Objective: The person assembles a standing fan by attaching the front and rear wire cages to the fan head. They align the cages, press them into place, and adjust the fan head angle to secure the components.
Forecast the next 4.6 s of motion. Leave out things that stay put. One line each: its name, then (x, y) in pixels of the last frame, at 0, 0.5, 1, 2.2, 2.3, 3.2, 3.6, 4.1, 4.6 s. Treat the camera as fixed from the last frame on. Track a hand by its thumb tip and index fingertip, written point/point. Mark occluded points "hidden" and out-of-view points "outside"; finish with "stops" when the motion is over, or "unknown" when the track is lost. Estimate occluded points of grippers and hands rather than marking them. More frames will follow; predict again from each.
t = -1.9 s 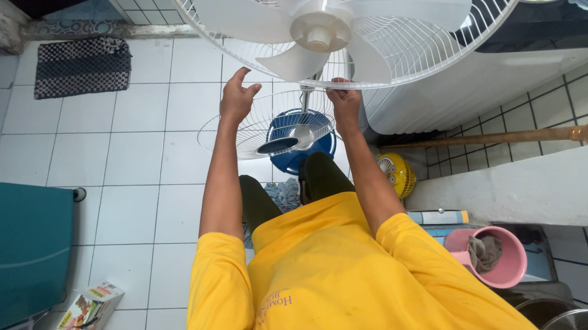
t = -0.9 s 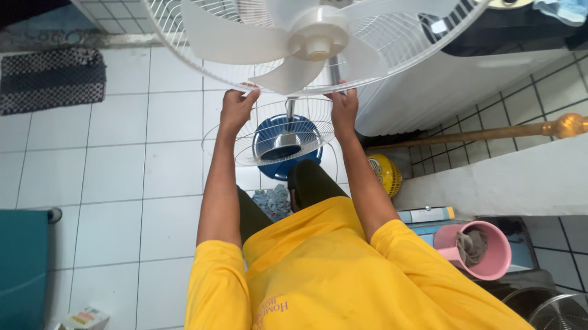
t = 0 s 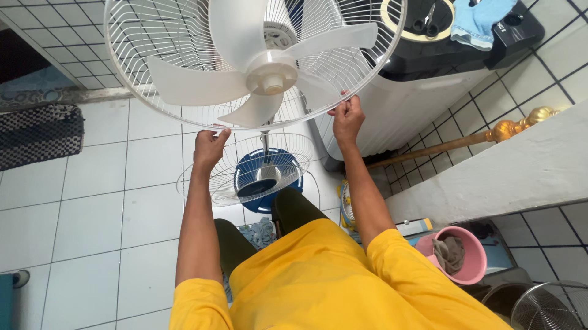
white wire front fan cage with blue badge: (248, 172) (246, 167) (245, 169) (239, 172) (239, 172) (194, 171) (183, 174) (166, 174) (148, 172)
white standing fan with blue base: (271, 75) (273, 74) (280, 74) (286, 70) (287, 71) (265, 71) stops
left hand: (229, 130)/(228, 130) (230, 132)/(229, 137) (233, 133)/(230, 140) (232, 133)/(230, 139) (232, 132)/(230, 139) (185, 117)/(160, 101) (166, 110)/(159, 108) (159, 103)/(160, 111) (161, 104)/(158, 110)
right hand: (343, 101)/(342, 91) (358, 92)/(360, 82) (398, 47)/(396, 37) (396, 44)/(392, 34) (395, 47)/(392, 33) outside outside outside outside

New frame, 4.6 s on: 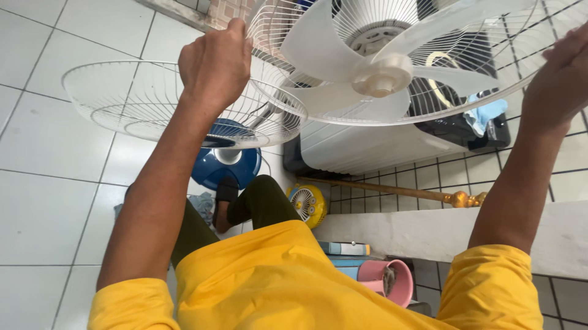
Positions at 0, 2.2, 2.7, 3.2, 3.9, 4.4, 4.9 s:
white wire front fan cage with blue badge: (186, 108) (300, 74) (311, 82) (293, 89) (297, 92) (291, 92) (298, 91)
white standing fan with blue base: (380, 75) (466, 102) (472, 103) (478, 106) (461, 107) (470, 107) (449, 101)
left hand: (251, 40)/(238, 43) outside outside outside outside outside outside

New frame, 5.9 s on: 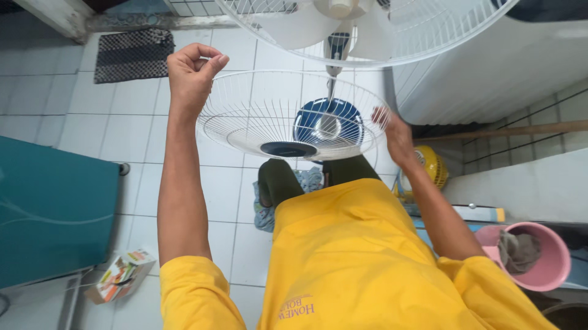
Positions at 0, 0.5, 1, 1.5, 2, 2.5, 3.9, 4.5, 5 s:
white wire front fan cage with blue badge: (290, 119) (315, 103) (335, 54) outside outside outside outside outside (364, 7)
white standing fan with blue base: (342, 18) (342, 18) (342, 18) (342, 18) outside outside outside outside (331, 0)
left hand: (225, 58)/(221, 60) (242, 28)/(237, 35) outside (197, 37)/(207, 14) (257, 43)/(223, 10) (258, 44)/(225, 15) (258, 41)/outside (265, 43)/outside (269, 52)/(214, 5)
right hand: (391, 119)/(377, 107) (410, 132)/(420, 103) (485, 78)/(482, 86) (507, 41)/(488, 60) (517, 30)/(497, 48) (506, 34)/(488, 54) (498, 34)/(465, 42) (499, 34)/(508, 14) (501, 39)/(520, 20)

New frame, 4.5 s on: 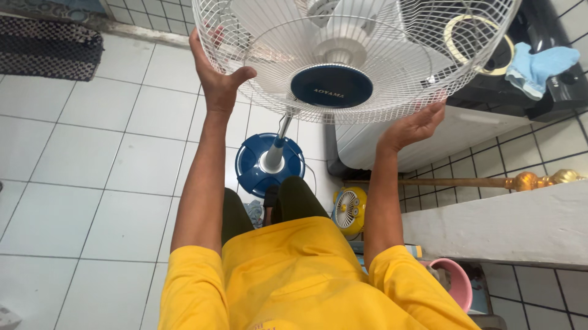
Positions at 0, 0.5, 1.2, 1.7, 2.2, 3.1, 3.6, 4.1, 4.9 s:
white wire front fan cage with blue badge: (342, 55) (344, 65) (345, 64) (345, 61) (344, 61) (350, 38) (334, 51) (329, 56) (326, 58)
white standing fan with blue base: (340, 46) (337, 56) (333, 57) (332, 53) (332, 51) (332, 44) (342, 44) (339, 45) (333, 44)
left hand: (255, 75)/(208, 22) (257, 84)/(201, 25) (260, 81)/(203, 25) (260, 77)/(203, 23) (258, 76)/(199, 25) (281, 102)/(252, 76) (280, 102)/(256, 76) (277, 101)/(252, 77) (273, 98)/(248, 78)
right hand: (437, 108)/(440, 94) (439, 112)/(447, 100) (436, 109)/(445, 97) (432, 108)/(446, 96) (432, 105)/(446, 93) (430, 104)/(442, 87) (430, 106)/(437, 90) (419, 110)/(430, 97) (416, 112)/(425, 100)

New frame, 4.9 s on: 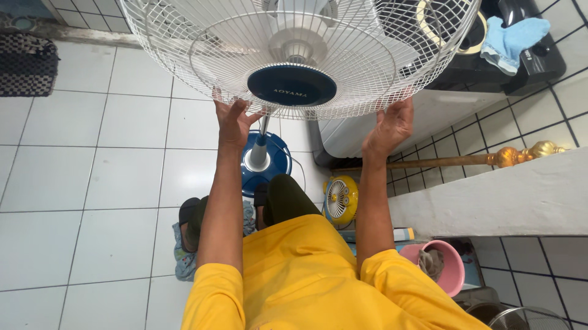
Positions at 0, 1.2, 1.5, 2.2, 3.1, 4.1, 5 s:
white wire front fan cage with blue badge: (296, 53) (310, 54) (309, 57) (303, 44) (316, 50) (320, 54) (319, 48)
white standing fan with blue base: (298, 46) (305, 45) (307, 46) (305, 46) (311, 47) (314, 40) (314, 38)
left hand: (245, 102)/(217, 81) (251, 105)/(223, 82) (251, 105)/(225, 82) (259, 104)/(199, 83) (232, 88)/(182, 68) (229, 81)/(197, 69) (233, 84)/(179, 48)
right hand: (395, 101)/(403, 88) (408, 98)/(424, 79) (405, 99)/(423, 81) (403, 101)/(422, 83) (410, 98)/(426, 80) stops

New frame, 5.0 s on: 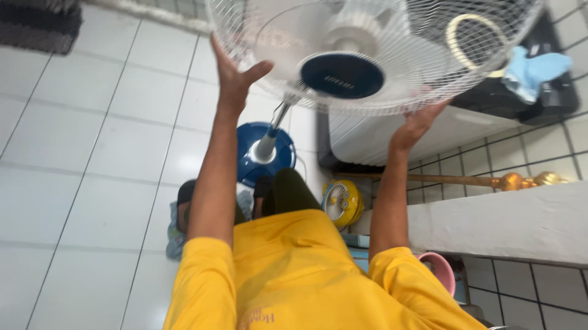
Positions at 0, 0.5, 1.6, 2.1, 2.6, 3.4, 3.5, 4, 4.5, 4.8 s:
white wire front fan cage with blue badge: (355, 50) (346, 33) (360, 29) (360, 29) (360, 31) (366, 33) (367, 32) (365, 31) (364, 26) (352, 24)
left hand: (270, 70)/(221, 28) (267, 70)/(222, 23) (276, 73)/(203, 12) (200, 6)/(211, 24) outside outside outside outside (224, 17)/outside (276, 48)/outside
right hand: (428, 110)/(450, 97) (429, 105)/(451, 89) (432, 104)/(449, 89) (430, 106)/(448, 89) (428, 105)/(442, 90) stops

